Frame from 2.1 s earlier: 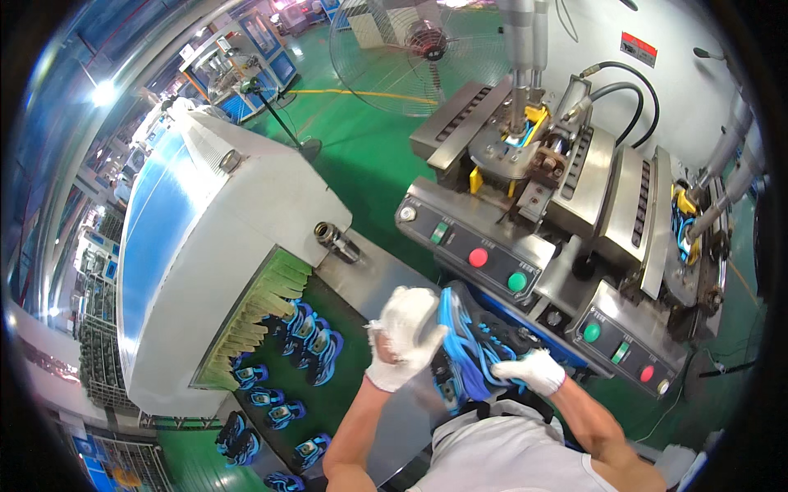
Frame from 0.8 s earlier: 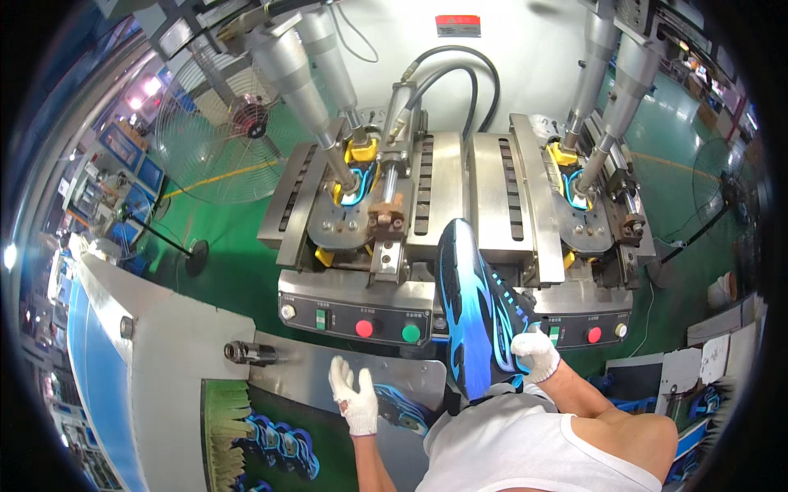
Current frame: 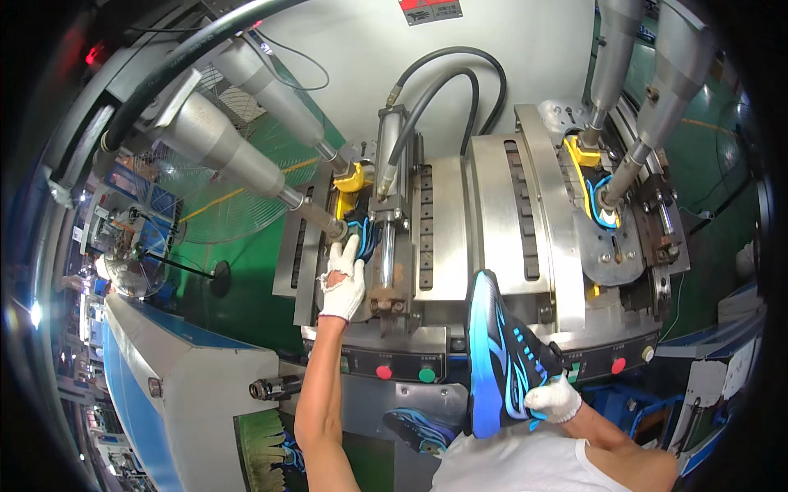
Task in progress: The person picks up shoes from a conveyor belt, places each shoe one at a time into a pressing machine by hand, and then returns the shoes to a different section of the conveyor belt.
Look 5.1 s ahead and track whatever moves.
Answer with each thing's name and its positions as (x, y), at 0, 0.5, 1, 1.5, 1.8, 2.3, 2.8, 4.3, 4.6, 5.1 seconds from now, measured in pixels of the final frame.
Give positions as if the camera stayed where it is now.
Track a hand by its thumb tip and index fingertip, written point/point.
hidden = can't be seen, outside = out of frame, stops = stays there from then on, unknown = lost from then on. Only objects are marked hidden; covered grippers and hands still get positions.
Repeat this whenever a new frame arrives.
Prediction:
black and blue sneaker: (507, 357) (517, 356) (349, 245) (377, 223) (349, 238) stops
black and blue sneaker: (357, 234) (363, 215) (310, 406) (395, 459) (407, 455) (386, 478) (501, 444) hidden hidden hidden
black and blue sneaker: (421, 430) (421, 430) (421, 430) (421, 430) (421, 430) (418, 425) (536, 445) hidden hidden hidden
black and blue sneaker: (337, 474) (337, 474) (337, 474) (337, 474) (337, 474) (337, 474) (337, 474) (337, 474) (344, 477) (416, 464)
left hand: (358, 263)/(352, 236) (364, 227)/(356, 207) (331, 422)/(308, 413) (424, 463)/(397, 468) (435, 451)/(408, 460) (401, 480)/(390, 480) (501, 460)/(487, 441) (322, 479)/(324, 484) (352, 470)/(347, 470) outside
right hand: (522, 399)/(509, 346) (534, 402)/(531, 350) (353, 238)/(353, 232) (354, 219)/(360, 216) (419, 353)/(396, 325) (428, 434)/(428, 408) (543, 461)/(569, 437) (518, 446)/(524, 422) (476, 467)/(482, 440) (447, 463)/(449, 439)

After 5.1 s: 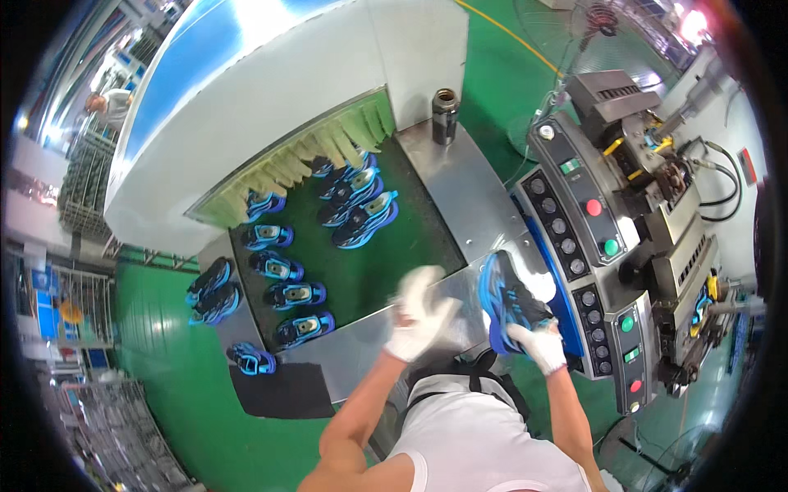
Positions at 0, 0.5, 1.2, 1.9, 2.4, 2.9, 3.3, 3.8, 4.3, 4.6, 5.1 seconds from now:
black and blue sneaker: (702, 307) (702, 307) (702, 307) (685, 292) (690, 314) (496, 300) (487, 291) stops
black and blue sneaker: (511, 303) (539, 369) (578, 338) (635, 422) (698, 353) (676, 302) (703, 302) stops
black and blue sneaker: (305, 328) (306, 323) hidden hidden hidden hidden (297, 294) (294, 293) (439, 272) (571, 290) (674, 292)
left hand: (456, 305)/(442, 282) (296, 310)/(301, 317) (446, 272)/(439, 259) (679, 304)/(680, 277) (671, 308)/(676, 290) (486, 315)/(461, 288) (490, 319)/(469, 300) (284, 295)/(278, 296) (443, 302)/(446, 290) (560, 218)/(575, 182) (592, 206)/(594, 182)
right hand: (514, 331)/(529, 313) (538, 387)/(556, 386) (561, 363)/(563, 351) (609, 434)/(615, 429) (685, 361)/(678, 364) (676, 290)/(678, 297) (587, 326)/(612, 301) (541, 333)/(563, 305) (440, 312)/(443, 284) (561, 314)/(555, 312) (651, 328)/(651, 300)

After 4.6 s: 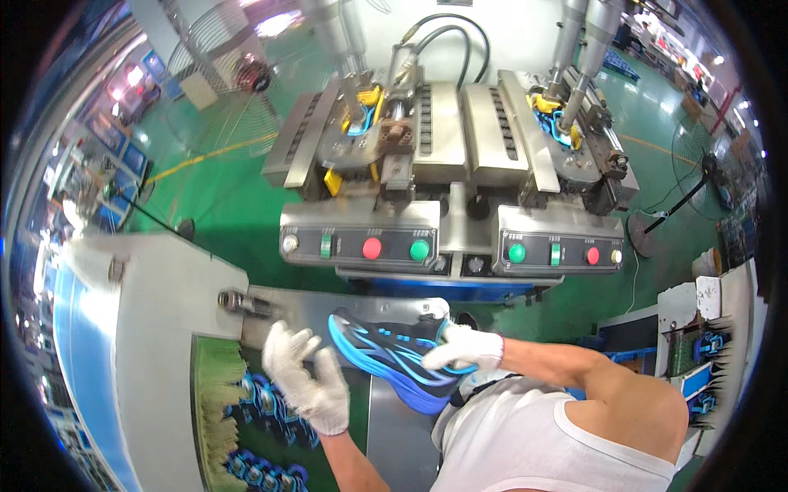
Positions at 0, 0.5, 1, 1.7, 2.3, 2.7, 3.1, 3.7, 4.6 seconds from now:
black and blue sneaker: (361, 121) (361, 121) (361, 121) (356, 140) (329, 188) (351, 397) (365, 395) (372, 401) (535, 355)
black and blue sneaker: (393, 372) (393, 372) (393, 372) (393, 372) (393, 372) (393, 372) (393, 372) (393, 372) (560, 374)
black and blue sneaker: (396, 359) (491, 219) (487, 229) (490, 228) (432, 173) (365, 159) (377, 139) (351, 136) (351, 136)
left hand: (315, 348)/(282, 329) (353, 266)/(334, 248) (350, 282)/(333, 262) (350, 154)/(339, 133) (311, 230)/(284, 208) (355, 412)/(334, 419) (394, 402)/(359, 420) (399, 406)/(382, 416) (515, 385)/(495, 362)
right hand: (424, 364)/(427, 356) (516, 260)/(491, 238) (513, 265)/(491, 254) (506, 273)/(495, 263) (442, 199)/(436, 195) (358, 157)/(364, 154) (355, 132)/(361, 137) (417, 332)/(405, 293) (561, 393)/(579, 379)

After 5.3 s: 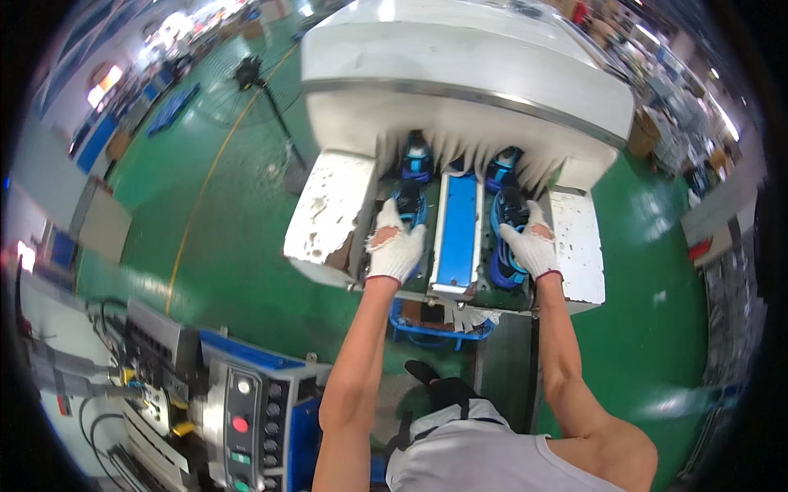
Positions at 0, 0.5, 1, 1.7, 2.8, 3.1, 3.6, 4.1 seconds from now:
black and blue sneaker: (408, 221) hidden hidden (425, 189) (425, 189) (425, 189) hidden hidden
black and blue sneaker: (508, 236) hidden hidden (516, 204) (516, 204) (516, 204) hidden hidden
black and blue sneaker: (138, 361) (138, 361) (138, 361) (138, 361) (160, 372) (224, 470) outside outside
black and blue sneaker: outside outside outside outside (234, 373) (160, 355) (165, 338) (154, 341)
left hand: (422, 226)/(389, 201) outside outside outside (161, 394)/(163, 389) outside/(231, 488) outside outside
right hand: (509, 226)/(538, 203) (355, 417)/(336, 400) (349, 442)/(329, 428) outside (265, 402)/(254, 389) (159, 352)/(163, 347) (170, 351)/(169, 336) (267, 433)/(229, 431)

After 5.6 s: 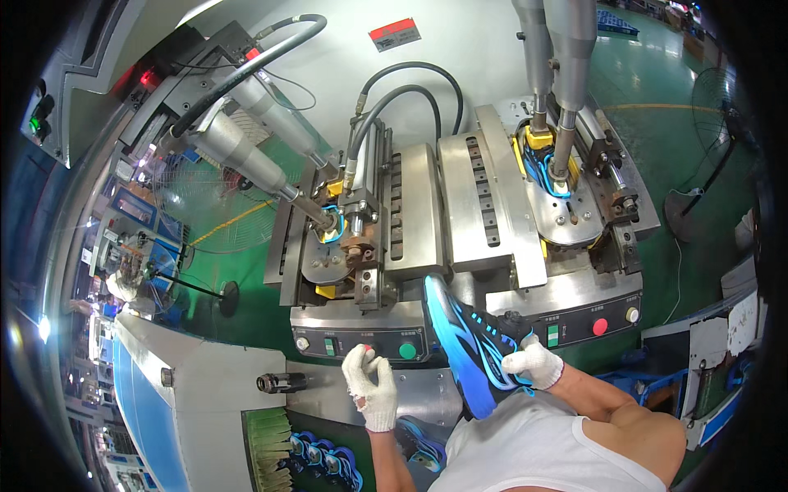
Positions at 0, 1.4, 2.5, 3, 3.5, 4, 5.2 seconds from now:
black and blue sneaker: (425, 445) (425, 445) (425, 445) (425, 445) (411, 442) (411, 447) (725, 385)
black and blue sneaker: (331, 223) (331, 223) (319, 335) (432, 413) (425, 417) (429, 419) hidden
black and blue sneaker: (474, 347) (469, 336) (350, 262) (371, 226) (345, 222) stops
left hand: (383, 363)/(362, 348) (365, 378)/(355, 365) (326, 359)/(298, 348) (460, 426)/(435, 429) (434, 445)/(413, 454) (421, 451)/(417, 458) (709, 394)/(722, 359)
right hand: (502, 366)/(481, 338) (491, 363)/(482, 330) (358, 258)/(356, 255) (364, 226)/(369, 222) (398, 343)/(380, 308) (435, 419)/(444, 388) unknown

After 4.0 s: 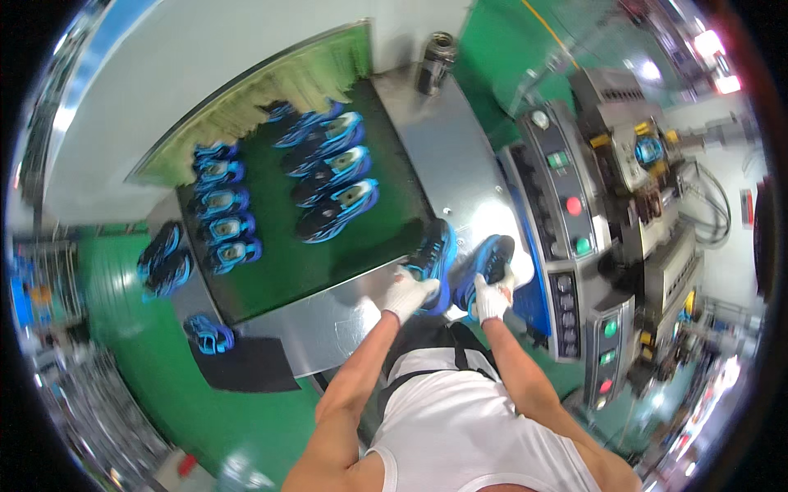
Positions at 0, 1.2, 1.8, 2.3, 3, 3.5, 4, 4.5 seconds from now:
black and blue sneaker: (431, 264) outside outside stops
black and blue sneaker: (484, 271) outside outside stops
black and blue sneaker: (672, 313) (672, 313) (672, 313) (672, 313) (672, 313) (672, 313) (653, 291) (665, 319)
black and blue sneaker: (234, 255) (234, 255) (234, 255) (234, 255) (288, 283) (606, 345) (586, 422) (653, 357)
left hand: (438, 281)/(401, 272) outside/(546, 489) (448, 273)/(444, 257) (259, 302)/(229, 302) (242, 253)/(260, 255) (623, 362)/(629, 362) (647, 293)/(656, 269) (651, 305)/(654, 291)
right hand: (475, 272)/(505, 263) outside (524, 424)/(536, 408) (477, 378)/(491, 367) (415, 328)/(425, 291) (582, 355)/(598, 329) (578, 435)/(579, 424) (649, 367)/(645, 365)

